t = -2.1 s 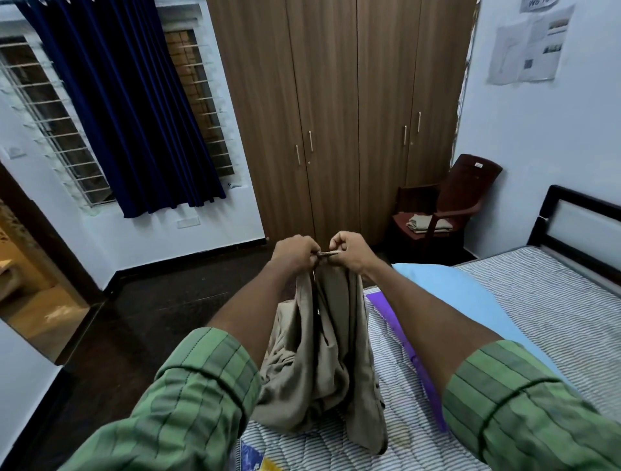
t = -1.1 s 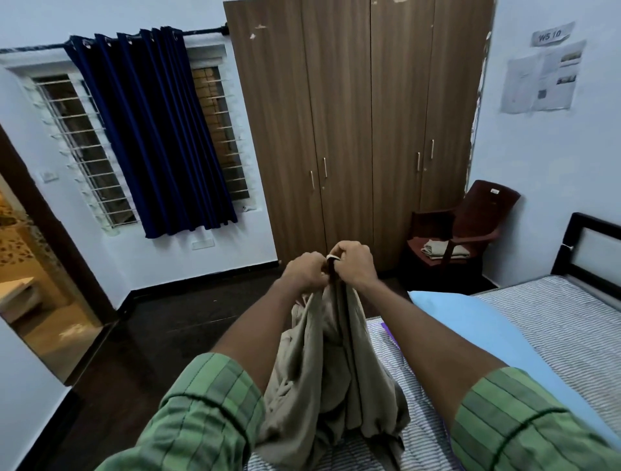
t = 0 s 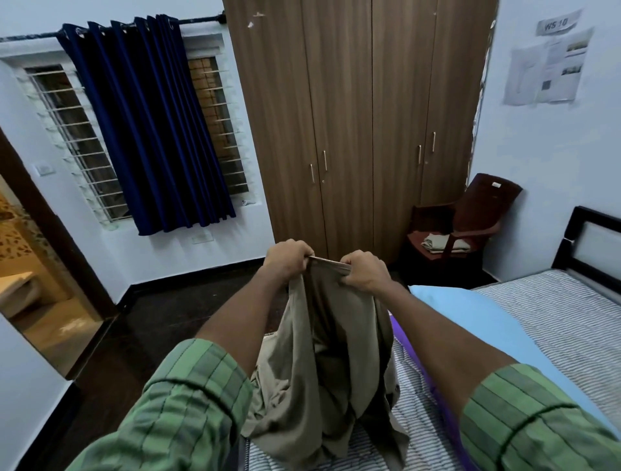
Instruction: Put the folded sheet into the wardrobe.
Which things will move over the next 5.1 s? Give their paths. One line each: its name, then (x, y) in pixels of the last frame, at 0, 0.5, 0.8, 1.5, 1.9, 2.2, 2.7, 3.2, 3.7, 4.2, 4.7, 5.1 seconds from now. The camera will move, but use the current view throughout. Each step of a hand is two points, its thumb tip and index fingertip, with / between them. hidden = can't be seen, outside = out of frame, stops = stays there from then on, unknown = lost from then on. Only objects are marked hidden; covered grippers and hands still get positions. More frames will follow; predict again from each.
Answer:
khaki bed sheet: (325, 364) (318, 364) (322, 367) (320, 379) (321, 389) (323, 385) (318, 385) (317, 370) (326, 391) (312, 367) (310, 385) (312, 359)
left hand: (306, 257)/(314, 258) (283, 256)/(290, 258) (289, 259)/(292, 261) (308, 274)/(305, 277) (310, 277)/(323, 274) (306, 271)/(308, 275) (311, 273)/(306, 275) (274, 254)/(280, 257) (323, 287)/(326, 282) (276, 265)/(282, 263) (308, 264)/(302, 272) (284, 241)/(286, 251)
right hand: (341, 281)/(339, 277) (334, 272)/(347, 281) (365, 271)/(366, 270) (341, 280)/(344, 280) (318, 294)/(317, 282) (320, 293)/(323, 288) (331, 285)/(338, 286) (368, 299)/(372, 293) (326, 276)/(328, 285) (379, 289)/(379, 289) (318, 269)/(322, 273) (363, 285)/(367, 289)

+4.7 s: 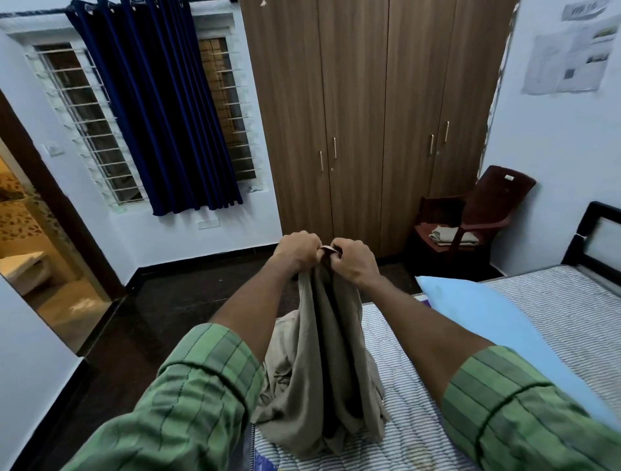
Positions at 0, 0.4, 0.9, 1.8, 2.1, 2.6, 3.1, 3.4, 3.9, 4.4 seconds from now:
khaki bed sheet: (320, 367) (323, 342) (333, 365) (320, 338) (324, 363) (328, 364) (317, 351) (316, 363) (324, 379) (315, 389)
left hand: (321, 249)/(315, 256) (298, 225)/(299, 235) (329, 259)/(335, 259) (290, 235)/(284, 235) (341, 280)/(337, 273) (346, 282)/(333, 272) (292, 253)/(294, 254) (313, 262)/(313, 272) (323, 304)/(325, 294) (325, 324)/(323, 310)
right hand: (331, 254)/(334, 259) (375, 271)/(378, 276) (335, 255)/(333, 259) (378, 264)/(377, 264) (346, 268)/(342, 267) (343, 264)/(348, 269) (364, 273)/(366, 272) (358, 258)/(359, 267) (359, 301)/(366, 296) (336, 325)/(336, 310)

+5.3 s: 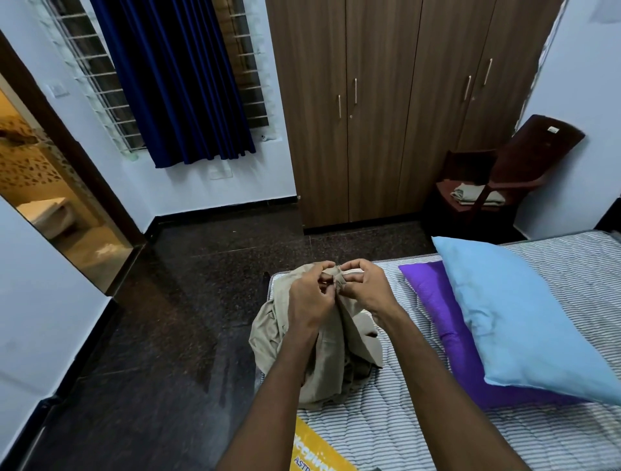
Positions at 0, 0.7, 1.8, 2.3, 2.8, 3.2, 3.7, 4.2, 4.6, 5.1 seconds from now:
khaki bed sheet: (320, 345) (325, 347) (321, 349) (318, 345) (321, 342) (325, 342) (333, 334) (333, 320) (342, 308) (345, 264)
left hand: (334, 287)/(334, 265) (340, 282)/(331, 250) (353, 302)/(352, 291) (348, 300)/(346, 295) (348, 297)/(353, 288) (375, 297)/(369, 297) (367, 257)/(367, 266) (367, 237)/(357, 252) (385, 195)/(394, 195) (364, 96)/(367, 112)
right hand: (339, 291)/(342, 274) (343, 279)/(352, 267) (361, 298)/(355, 285) (363, 296)/(361, 291) (373, 285)/(368, 280) (383, 297)/(370, 290) (386, 259)/(376, 256) (392, 207)/(381, 206) (405, 132)/(392, 134) (426, 83)/(405, 81)

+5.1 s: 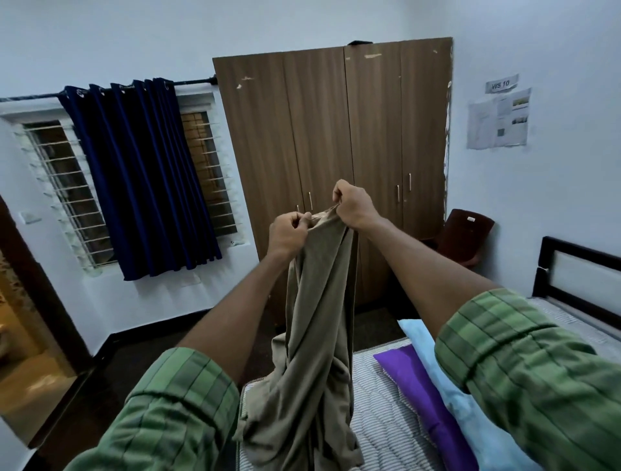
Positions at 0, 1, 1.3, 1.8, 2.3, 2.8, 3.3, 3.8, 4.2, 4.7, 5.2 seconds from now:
khaki bed sheet: (310, 354) (321, 350) (322, 350) (324, 348) (321, 338) (324, 339) (334, 323) (317, 317) (327, 326) (332, 312) (309, 327)
left hand: (308, 215)/(313, 225) (331, 240)/(324, 241) (329, 240)/(320, 245) (316, 236)/(301, 265) (314, 217)/(297, 244) (332, 216)/(321, 236) (306, 232)/(306, 246) (284, 196)/(288, 206) (327, 223)/(323, 231) (281, 213)/(282, 232) (306, 195)/(293, 206)
right hand: (350, 203)/(336, 203) (342, 184)/(329, 192) (346, 184)/(331, 189) (358, 189)/(342, 192) (357, 186)/(350, 195) (335, 184)/(340, 198) (373, 158)/(368, 180) (336, 205)/(332, 209) (353, 162)/(343, 171) (370, 144)/(373, 158) (309, 207)/(308, 209)

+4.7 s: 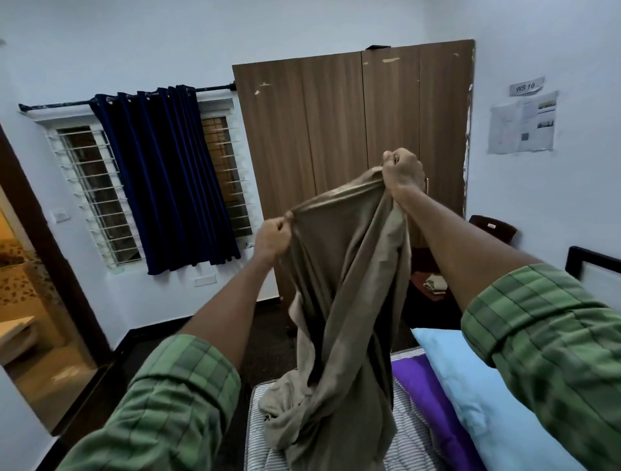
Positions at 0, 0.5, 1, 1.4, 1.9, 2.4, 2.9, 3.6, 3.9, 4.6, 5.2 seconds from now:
khaki bed sheet: (342, 320) (317, 334) (325, 347) (326, 337) (335, 324) (316, 345) (329, 337) (353, 320) (351, 326) (359, 320) (326, 351)
left hand: (293, 220)/(293, 239) (317, 203)/(305, 213) (308, 256)/(299, 253) (259, 217)/(255, 219) (263, 257)/(259, 258) (306, 207)/(308, 232) (312, 270)/(302, 267) (307, 250)/(289, 266) (320, 290)/(306, 288) (262, 300)/(257, 302) (315, 233)/(318, 234)
right hand: (384, 152)/(387, 167) (321, 215)/(319, 217) (335, 205)/(327, 214) (358, 220)/(355, 222) (381, 176)/(395, 186) (307, 241)/(310, 238) (349, 191)/(338, 192) (413, 184)/(404, 183) (403, 189)/(395, 187) (424, 182)/(419, 180) (314, 253)/(316, 249)

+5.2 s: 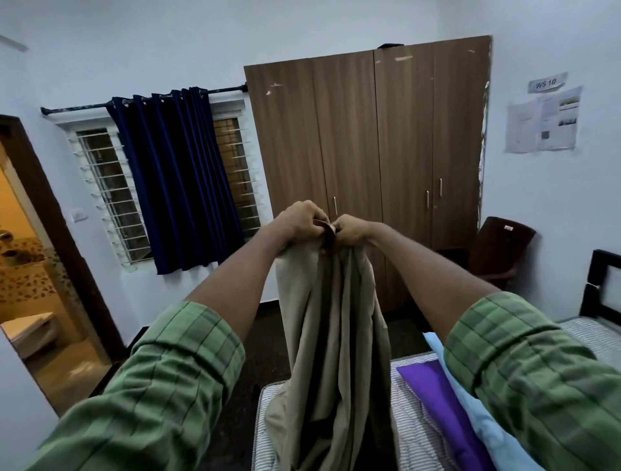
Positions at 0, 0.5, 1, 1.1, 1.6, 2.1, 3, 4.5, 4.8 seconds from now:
khaki bed sheet: (335, 354) (344, 366) (342, 396) (344, 401) (342, 413) (339, 422) (336, 434) (333, 448) (333, 445)
left hand: (325, 233)/(328, 234) (293, 242)/(288, 257) (268, 271)/(270, 279) (282, 280)/(284, 290) (323, 291)/(331, 293) (327, 304)/(330, 299) (317, 316)/(312, 311) (284, 432)/(295, 430) (281, 458)/(293, 458)
right hand: (324, 253)/(326, 249) (341, 277)/(344, 273) (382, 260)/(391, 259) (382, 269)/(386, 273) (332, 294)/(328, 284) (335, 311)/(332, 293) (328, 320)/(331, 311) outside outside

